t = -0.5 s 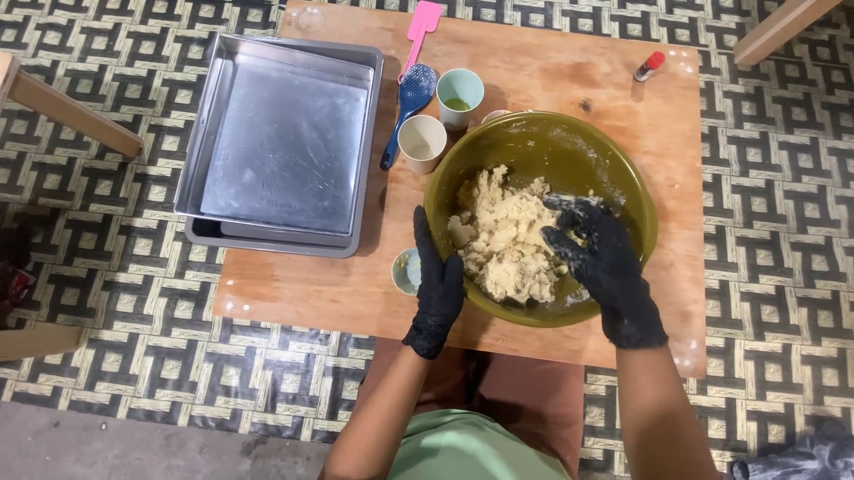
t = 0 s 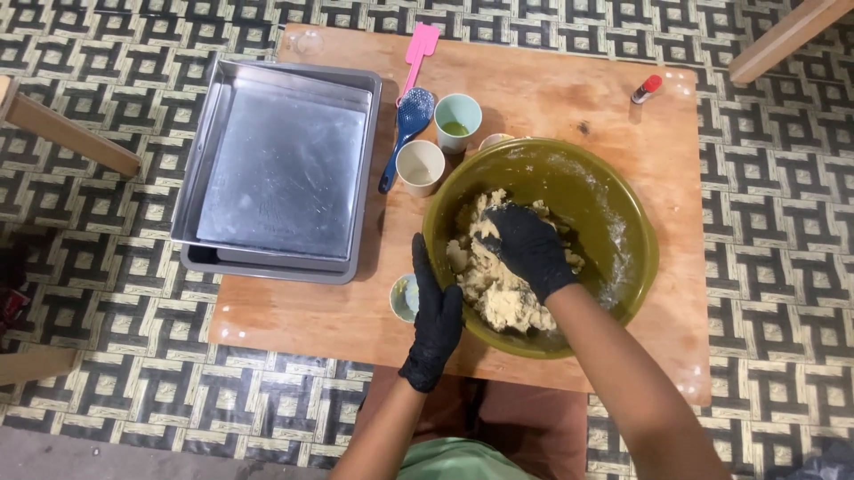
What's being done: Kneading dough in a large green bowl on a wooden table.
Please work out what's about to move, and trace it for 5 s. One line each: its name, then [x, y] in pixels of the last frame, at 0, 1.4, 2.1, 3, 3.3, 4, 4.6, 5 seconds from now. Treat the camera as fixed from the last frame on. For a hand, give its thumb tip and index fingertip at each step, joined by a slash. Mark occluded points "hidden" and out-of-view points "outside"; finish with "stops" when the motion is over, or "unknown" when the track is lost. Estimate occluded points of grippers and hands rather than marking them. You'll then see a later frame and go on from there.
pale crumbly dough: [507, 264] [498, 259] [505, 260] [512, 243] [515, 243] [505, 255] [509, 243] [508, 246]
right hand: [482, 238]/[486, 210] [527, 243]/[512, 214] [532, 270]/[529, 239] [470, 306]/[471, 288] [455, 284]/[455, 265] [493, 284]/[502, 240] [496, 274]/[478, 269] [487, 262]/[474, 223]

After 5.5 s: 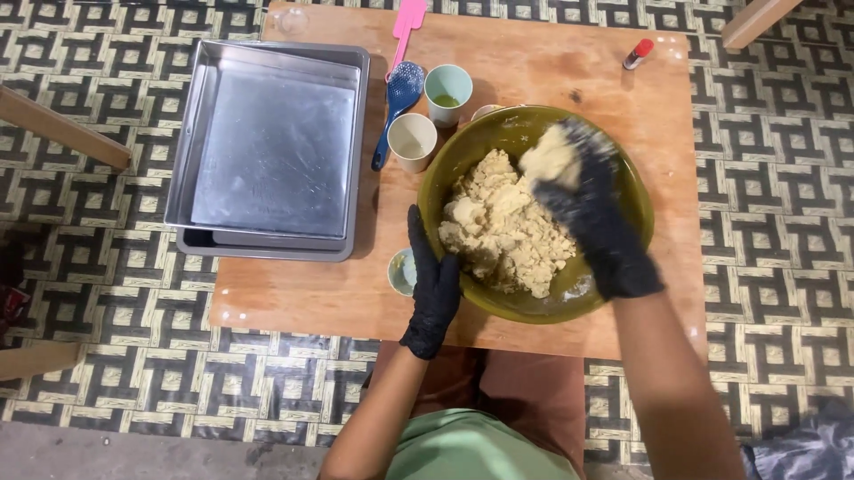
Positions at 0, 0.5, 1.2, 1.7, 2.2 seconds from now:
right hand: [511, 202]/[544, 138] [514, 276]/[501, 251] [534, 230]/[548, 188] [535, 223]/[543, 196] [535, 226]/[541, 200]

